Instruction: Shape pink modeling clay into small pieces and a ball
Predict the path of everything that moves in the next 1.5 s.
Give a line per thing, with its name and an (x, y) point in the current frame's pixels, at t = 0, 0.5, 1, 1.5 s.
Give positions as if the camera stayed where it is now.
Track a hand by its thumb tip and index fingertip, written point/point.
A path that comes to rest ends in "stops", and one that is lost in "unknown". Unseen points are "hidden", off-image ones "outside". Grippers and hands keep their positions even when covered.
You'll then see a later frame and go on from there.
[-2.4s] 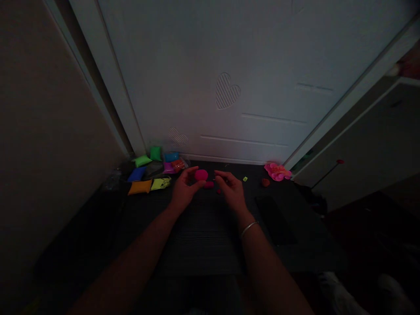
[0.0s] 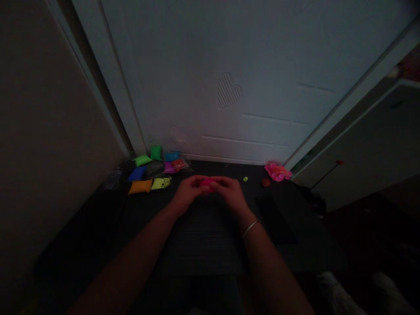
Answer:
large pink clay ball: (207, 184) (196, 179) (196, 181) (201, 182)
left hand: (210, 188)/(209, 178) (196, 175)/(198, 173) (198, 179)/(196, 174) (201, 179)/(205, 177)
right hand: (212, 182)/(211, 178) (219, 188)/(213, 185) (207, 186)/(203, 184) (204, 184)/(201, 178)

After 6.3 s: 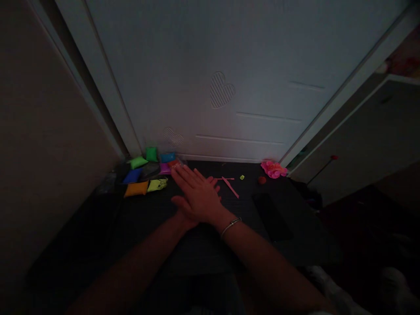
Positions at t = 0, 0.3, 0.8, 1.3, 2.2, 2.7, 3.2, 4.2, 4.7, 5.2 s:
large pink clay ball: hidden hidden (198, 182) (195, 185) (192, 184) (194, 185) (196, 189) (187, 182) hidden hidden
left hand: (197, 182)/(204, 174) (197, 178)/(205, 171) (194, 176)/(197, 175) (204, 186)/(201, 182) (204, 186)/(195, 180) (205, 188)/(197, 182) (197, 182)/(198, 179) (196, 180)/(194, 180) (206, 188)/(208, 179) (206, 186)/(205, 188)
right hand: (175, 200)/(173, 173) (191, 191)/(191, 168) (203, 189)/(202, 180) (205, 192)/(201, 188) (203, 192)/(200, 186) (205, 192)/(204, 192) (208, 188)/(203, 183) (213, 184)/(210, 181) (213, 182)/(211, 190) (210, 186)/(207, 182)

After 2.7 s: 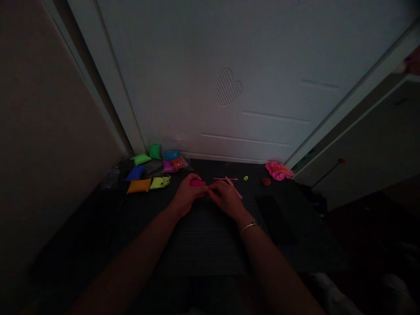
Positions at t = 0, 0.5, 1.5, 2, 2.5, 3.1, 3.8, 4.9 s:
left hand: (208, 187)/(201, 180) (201, 180)/(202, 177) (200, 179)/(198, 178) (210, 188)/(211, 178) (210, 185)/(209, 187) (203, 181)/(202, 185) (205, 187)/(208, 183) (213, 190)/(216, 187)
right hand: (209, 191)/(207, 191) (211, 187)/(206, 182) (217, 184)/(213, 180) (217, 182)/(215, 189) (214, 185)/(210, 181) (216, 183)/(213, 184) (215, 184)/(216, 183) (213, 191)/(208, 184)

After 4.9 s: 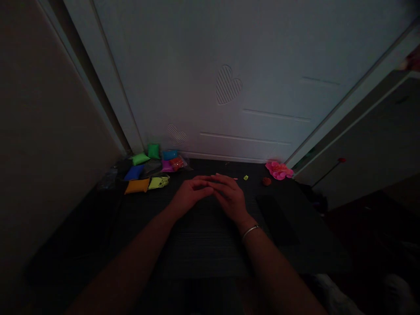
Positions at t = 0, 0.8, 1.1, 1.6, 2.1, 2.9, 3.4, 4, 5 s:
left hand: (213, 190)/(215, 187) (212, 187)/(214, 187) (211, 186)/(213, 188) (212, 187)/(213, 189) (213, 188)/(213, 189) (212, 189)/(214, 188) (212, 188)/(213, 189) (211, 187)/(213, 189) (192, 168)/(193, 168)

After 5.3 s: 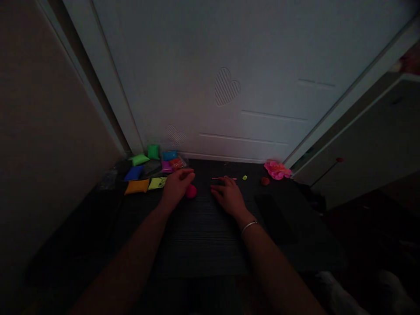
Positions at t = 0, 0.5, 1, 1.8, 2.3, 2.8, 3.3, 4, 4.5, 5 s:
large pink clay ball: (190, 192) (192, 189) (193, 184) (200, 178) (200, 182) (197, 184) (196, 188) stops
left hand: (196, 174)/(194, 171) (199, 196)/(197, 184) (199, 193)/(199, 176) (205, 189)/(204, 168) (208, 187)/(205, 178) (206, 186)/(203, 181) (207, 192)/(200, 186) (207, 193)/(202, 186) (207, 192)/(202, 184) (210, 193)/(209, 187)
right hand: (212, 191)/(210, 187) (213, 190)/(210, 185) (210, 191)/(209, 190) (212, 186)/(212, 176) (207, 192)/(206, 186) (206, 193)/(204, 186) (206, 195)/(203, 193) (207, 197)/(204, 195) (206, 197)/(202, 192) (214, 186)/(211, 184)

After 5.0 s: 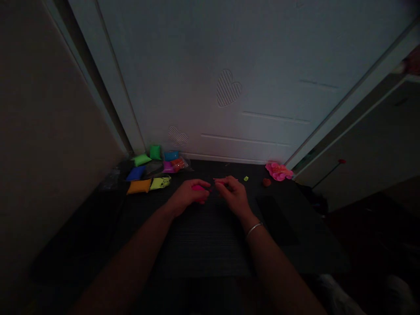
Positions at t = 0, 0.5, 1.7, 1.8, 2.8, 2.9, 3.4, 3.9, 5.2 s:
large pink clay ball: (199, 190) (195, 185) (198, 186) (198, 186) (188, 180) stops
left hand: (211, 193)/(210, 187) (198, 175)/(198, 176) (201, 183)/(198, 175) (201, 183)/(200, 175) (205, 191)/(214, 185) (206, 192)/(215, 186) (207, 191)/(211, 191) stops
right hand: (216, 186)/(213, 184) (213, 189)/(208, 185) (221, 180)/(220, 180) (223, 179)/(221, 176) (225, 178)/(221, 177) (222, 179)/(220, 181) (220, 184)/(218, 185) (220, 189)/(217, 189) (218, 192)/(214, 190)

